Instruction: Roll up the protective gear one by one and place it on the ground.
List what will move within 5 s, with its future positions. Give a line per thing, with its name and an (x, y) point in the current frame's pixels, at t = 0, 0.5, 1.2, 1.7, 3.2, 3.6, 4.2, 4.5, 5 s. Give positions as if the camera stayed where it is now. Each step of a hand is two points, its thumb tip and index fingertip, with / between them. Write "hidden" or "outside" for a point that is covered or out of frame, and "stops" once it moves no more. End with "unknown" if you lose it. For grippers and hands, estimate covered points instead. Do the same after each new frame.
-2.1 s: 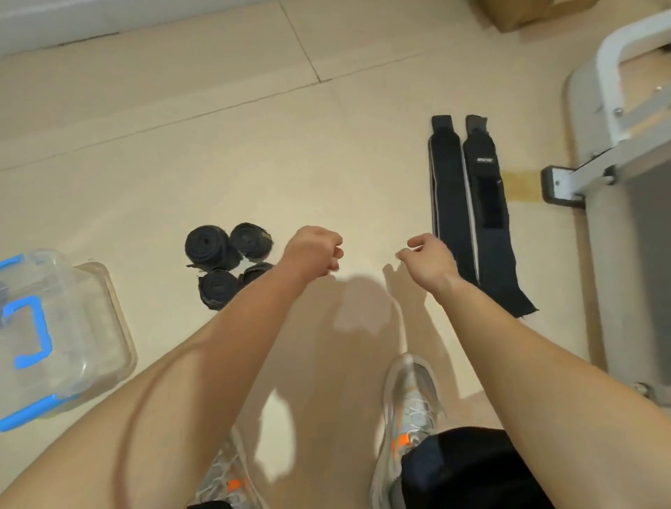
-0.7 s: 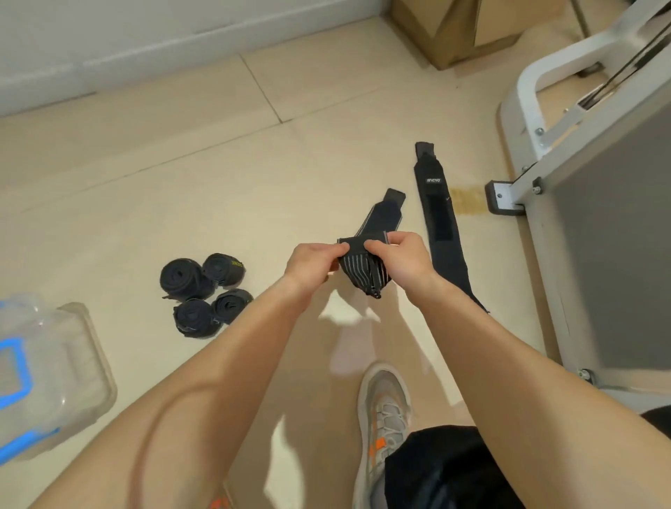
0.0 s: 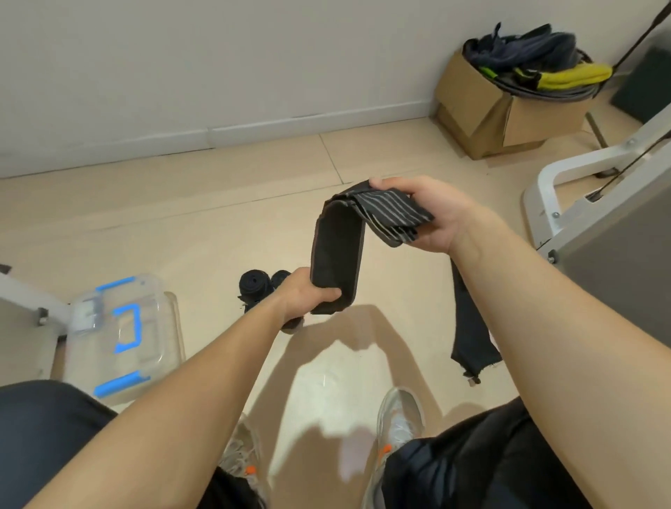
black wrist wrap with grey edging: (344, 231) (344, 234) (337, 206) (305, 242) (297, 242) (296, 235) (306, 239) (300, 224) (304, 228)
left hand: (340, 291)/(337, 282) (311, 347)/(320, 337) (323, 206)/(330, 166) (297, 152)/(307, 153) (287, 153)/(280, 153) (284, 156)/(288, 148) (282, 160)/(282, 150) (275, 152)/(263, 145) (285, 154)/(274, 147)
right hand: (368, 183)/(363, 195) (376, 156)/(375, 154) (334, 188)/(336, 190) (336, 161)/(306, 135) (309, 145)/(316, 150) (291, 157)/(305, 143) (300, 154)/(297, 154) (290, 159)/(298, 145) (298, 189)/(295, 180)

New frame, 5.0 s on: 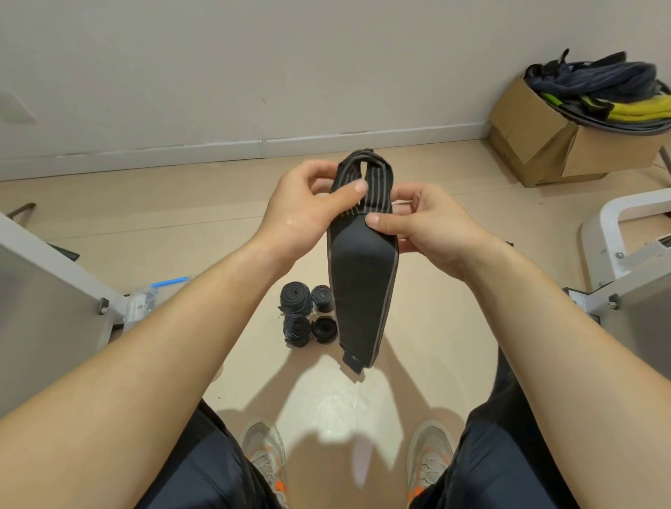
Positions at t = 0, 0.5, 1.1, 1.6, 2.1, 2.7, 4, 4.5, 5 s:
black wrist wrap with grey edging: (363, 254) (365, 233) (363, 261) (358, 238) (361, 262) (362, 241) (342, 261) (364, 235) (348, 251)
left hand: (361, 186)/(348, 176) (347, 192)/(351, 173) (353, 208)/(345, 180) (347, 181)/(358, 193) (354, 187)/(363, 178) (356, 177)/(371, 180) (347, 193)/(356, 195) (348, 204)/(352, 190) (333, 184)/(363, 211)
right hand: (368, 219)/(364, 209) (381, 195)/(384, 174) (377, 200)/(387, 174) (375, 204)/(378, 186) (383, 186)/(380, 179) (397, 174)/(391, 181) (372, 201)/(364, 187) (369, 188)/(359, 195) (359, 209)/(351, 197)

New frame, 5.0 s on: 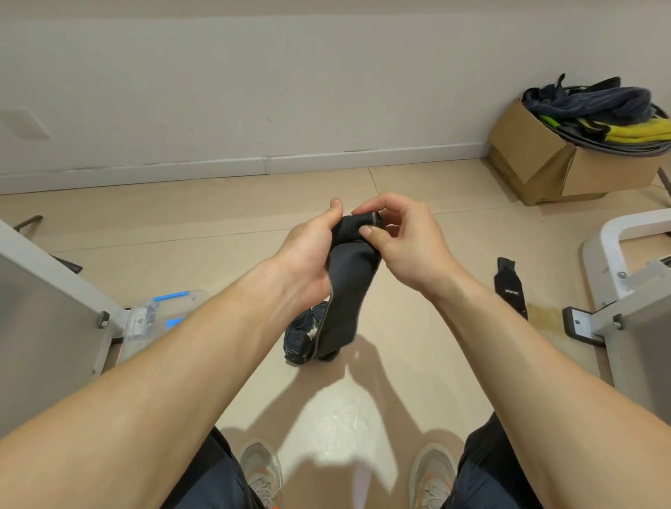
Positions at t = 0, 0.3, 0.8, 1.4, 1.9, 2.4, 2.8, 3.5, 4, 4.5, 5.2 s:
black wrist wrap with grey edging: (350, 269) (349, 269) (357, 271) (354, 264) (348, 266) (352, 258) (391, 270) (378, 279) (383, 290) (367, 275) (362, 272)
left hand: (336, 203)/(365, 229) (341, 195)/(343, 217) (366, 200)/(346, 212) (349, 219)/(344, 213) (346, 204)/(351, 226) (344, 210)/(335, 202) (357, 243)/(346, 214) (339, 268)/(344, 229) (354, 288)/(373, 250) (365, 236)/(349, 217) (353, 256)/(360, 234)
right hand: (361, 228)/(353, 216) (356, 215)/(351, 212) (368, 205)/(364, 219) (357, 194)/(352, 221) (353, 216)/(354, 214) (351, 214)/(337, 233) (368, 214)/(349, 244) (361, 266)/(349, 278) (367, 245)/(362, 278) (361, 231)/(355, 242) (366, 220)/(349, 237)

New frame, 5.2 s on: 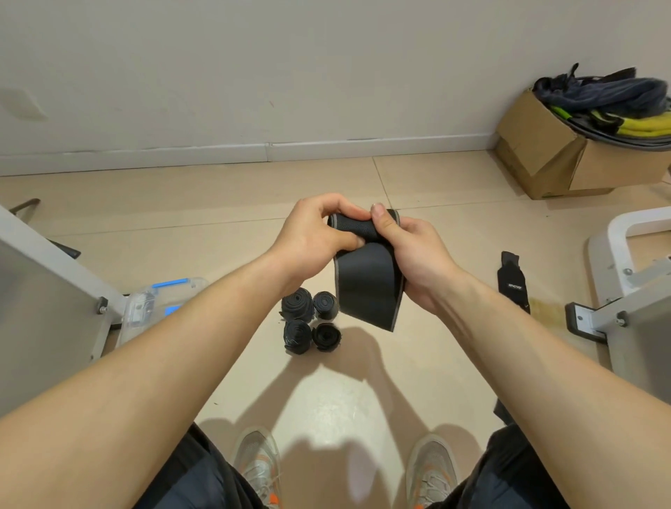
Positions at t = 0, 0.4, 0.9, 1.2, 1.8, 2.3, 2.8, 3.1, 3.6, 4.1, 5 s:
black wrist wrap with grey edging: (368, 262) (359, 260) (356, 256) (361, 251) (354, 249) (363, 249) (355, 247) (351, 245) (356, 242) (350, 238) (330, 213)
left hand: (359, 246)/(367, 222) (361, 208)/(363, 233) (357, 221)/(350, 207) (367, 222)/(359, 213) (350, 198)/(347, 213) (361, 211)/(357, 200) (348, 191)/(370, 224) (353, 196)/(349, 214) (357, 213)/(348, 202) (346, 194)/(352, 213) (322, 190)/(308, 181)
right hand: (374, 208)/(355, 226) (360, 217)/(356, 222) (367, 201)/(356, 215) (367, 204)/(368, 205) (357, 210)/(359, 199) (373, 198)/(351, 219) (357, 205)/(361, 209) (355, 208)/(361, 203) (363, 185)/(350, 212) (355, 199)/(353, 204) (354, 211)/(358, 217)

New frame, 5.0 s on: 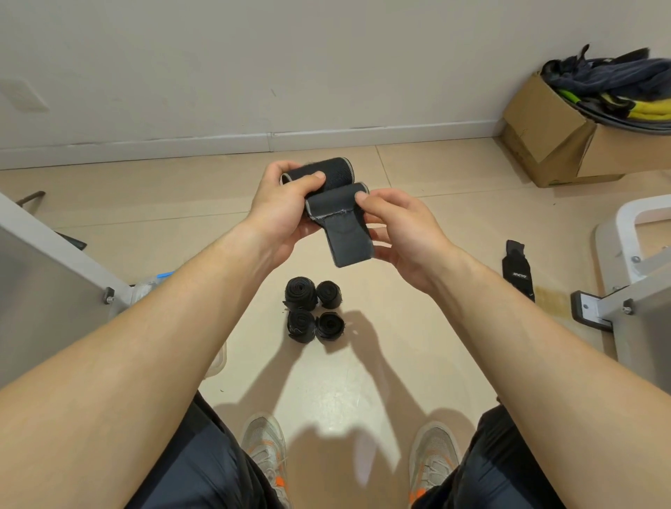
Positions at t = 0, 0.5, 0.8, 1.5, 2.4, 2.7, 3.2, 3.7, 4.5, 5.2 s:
black wrist wrap with grey edging: (331, 199) (324, 195) (326, 194) (364, 216) (334, 207) (324, 203) (340, 214) (363, 220) (368, 220) (360, 222)
left hand: (323, 176)/(308, 167) (313, 173)/(296, 162) (318, 173)/(303, 158) (359, 219)/(356, 189) (325, 182)/(327, 193) (315, 181)/(316, 191) (342, 202)/(328, 193) (358, 213)/(369, 198) (369, 204)/(375, 194) (356, 197)/(360, 208)
right hand: (355, 197)/(360, 203) (360, 198)/(355, 213) (358, 207)/(361, 225) (374, 181)/(368, 190) (350, 202)/(352, 186) (339, 255)/(332, 229) (359, 215)/(353, 215) (371, 196)/(371, 199) (370, 196)/(378, 198) (364, 188)/(369, 181)

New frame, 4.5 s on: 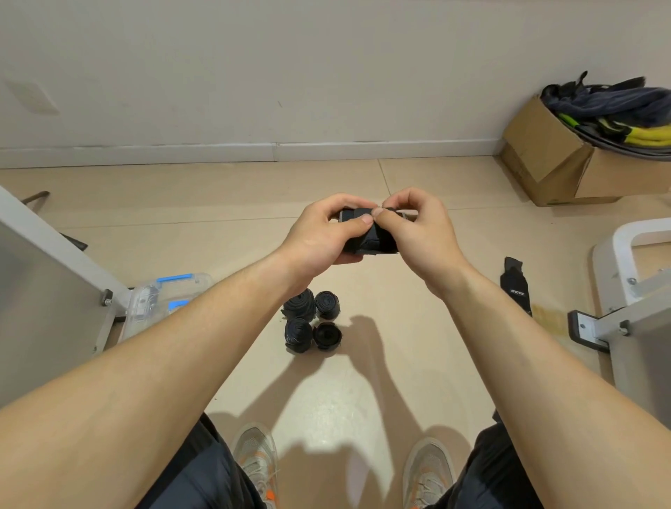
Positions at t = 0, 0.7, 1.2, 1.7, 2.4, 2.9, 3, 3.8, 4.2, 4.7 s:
black wrist wrap with grey edging: (370, 233) (361, 235) (337, 222) (343, 223) (361, 251) (365, 264) (369, 265) (364, 294) (361, 299) (372, 305)
left hand: (372, 217)/(377, 208) (358, 210)/(362, 221) (345, 200)/(348, 216) (352, 207)/(347, 220) (372, 210)/(366, 233) (356, 247)/(352, 245) (362, 249)/(358, 249) (356, 307)/(362, 307) (357, 301)/(361, 305) (422, 350)/(426, 355)
right hand: (373, 210)/(380, 213) (367, 202)/(372, 195) (356, 229)/(362, 224) (368, 232)/(365, 226) (356, 240)/(354, 223) (369, 248)/(364, 246) (370, 250)/(367, 248) (355, 309)/(362, 292) (364, 316)/(374, 296) (476, 364)/(488, 357)

